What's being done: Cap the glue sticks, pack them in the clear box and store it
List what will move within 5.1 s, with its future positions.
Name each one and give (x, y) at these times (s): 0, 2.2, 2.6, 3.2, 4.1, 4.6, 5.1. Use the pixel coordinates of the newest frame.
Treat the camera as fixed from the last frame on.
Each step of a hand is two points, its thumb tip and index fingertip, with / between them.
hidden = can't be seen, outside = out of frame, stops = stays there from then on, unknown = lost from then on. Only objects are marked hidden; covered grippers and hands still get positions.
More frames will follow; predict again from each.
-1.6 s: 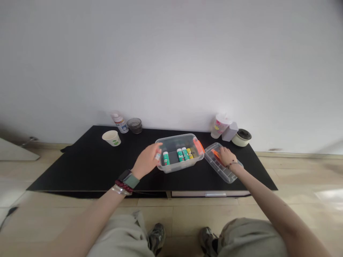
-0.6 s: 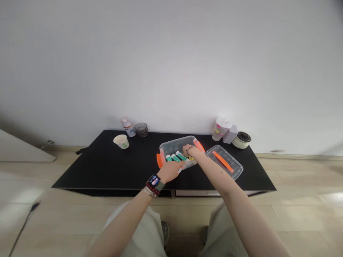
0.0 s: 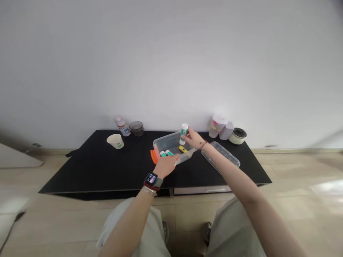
clear plastic box with orange latches: (173, 148) (165, 143) stops
green and white glue stick: (184, 134) (189, 158) (188, 156) (182, 154) stops
green and white glue stick: (169, 153) (169, 153) (169, 153) (169, 153) (169, 153) (169, 153) (169, 130)
yellow glue stick: (183, 149) hidden (173, 145) (190, 156) (188, 160) (187, 161) (185, 162)
left hand: (176, 159)/(178, 155) (185, 161)/(187, 157) (186, 161)/(187, 155) (187, 163)/(187, 152) (189, 165)/(188, 165) (186, 163)/(188, 161) (185, 156)/(184, 150)

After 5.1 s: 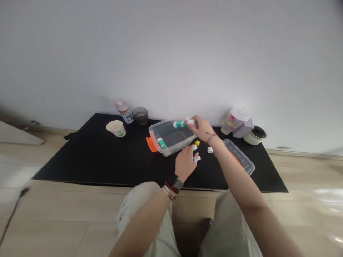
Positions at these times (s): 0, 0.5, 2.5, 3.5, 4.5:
green and white glue stick: (182, 124) (205, 163) (215, 155) stops
green and white glue stick: (162, 144) (162, 144) (189, 123) (215, 194) (204, 162)
small white cap: hidden hidden hidden (254, 144) (207, 155)
left hand: (196, 154)/(194, 147) (210, 167)/(208, 165) (198, 159)/(199, 151) (214, 180)/(210, 197) (200, 170)/(197, 162)
right hand: (196, 125)/(198, 124) (201, 154)/(206, 158) (188, 127)/(186, 125) (236, 141)/(228, 147) (219, 147)/(217, 149)

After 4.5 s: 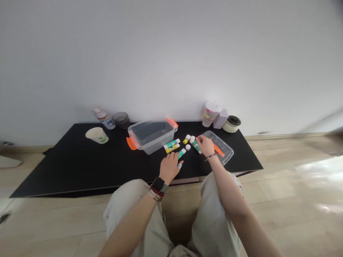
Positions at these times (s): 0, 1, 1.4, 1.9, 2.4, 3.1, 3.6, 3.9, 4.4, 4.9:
left hand: (181, 162)/(179, 156) (140, 116)/(146, 137) (155, 134)/(159, 149) (156, 132)/(159, 148) (176, 145)/(171, 153) (178, 143)/(178, 153) (184, 153)/(180, 154) (181, 146)/(179, 152) (178, 149)/(181, 155) (187, 155)/(185, 156)
right hand: (197, 139)/(197, 141) (219, 117)/(208, 137) (203, 132)/(196, 147) (199, 131)/(195, 147) (183, 163)/(178, 157) (180, 151)/(177, 147) (189, 150)/(189, 146) (188, 138)/(189, 142) (185, 145)/(182, 145) (185, 143)/(188, 147)

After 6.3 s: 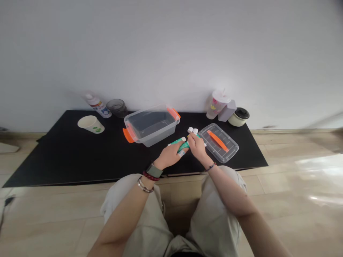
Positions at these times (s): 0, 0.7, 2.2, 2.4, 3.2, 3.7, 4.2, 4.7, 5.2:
green and white glue stick: (184, 147) (182, 148) hidden hidden hidden (144, 134) stops
right hand: (189, 137)/(191, 143) (186, 138)/(187, 145) (189, 132)/(182, 135) (188, 132)/(182, 136) (183, 136)/(181, 139) (192, 134)/(189, 134) (181, 140)/(179, 137) (183, 132)/(182, 131) (194, 130)/(196, 129)

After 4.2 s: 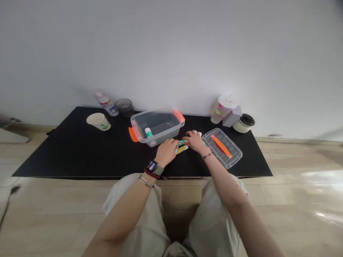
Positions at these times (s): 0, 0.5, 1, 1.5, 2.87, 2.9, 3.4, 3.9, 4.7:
green and white glue stick: (181, 143) (182, 139) (182, 142) (182, 142) (184, 148) (184, 148) (186, 154) (182, 152) (184, 148)
small white cap: (199, 134) (200, 134) (200, 134) (201, 126) hidden hidden hidden hidden hidden
left hand: (176, 148)/(179, 143) (181, 144)/(180, 138) (184, 146)/(182, 144) (185, 146)/(182, 145) (187, 150)/(186, 149) (186, 150)/(185, 149) (188, 146)/(190, 153) unknown
right hand: (184, 143)/(182, 139) (187, 134)/(186, 133) (198, 133)/(200, 132) (199, 125)/(200, 124) (186, 137)/(186, 142) stops

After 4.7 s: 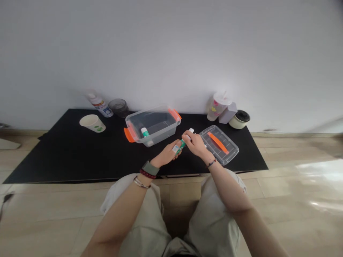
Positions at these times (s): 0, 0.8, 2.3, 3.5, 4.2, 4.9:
green and white glue stick: (181, 146) (178, 144) hidden (150, 133) stops
small yellow cap: (190, 137) (190, 137) (190, 137) (190, 138) (183, 138) (183, 141)
left hand: (183, 143)/(183, 149) (180, 145)/(182, 139) unknown
right hand: (182, 135)/(184, 142) (179, 140)/(180, 134) (183, 137)/(182, 132) (193, 138)/(189, 137) (182, 140)/(181, 137) (183, 136)/(184, 140)

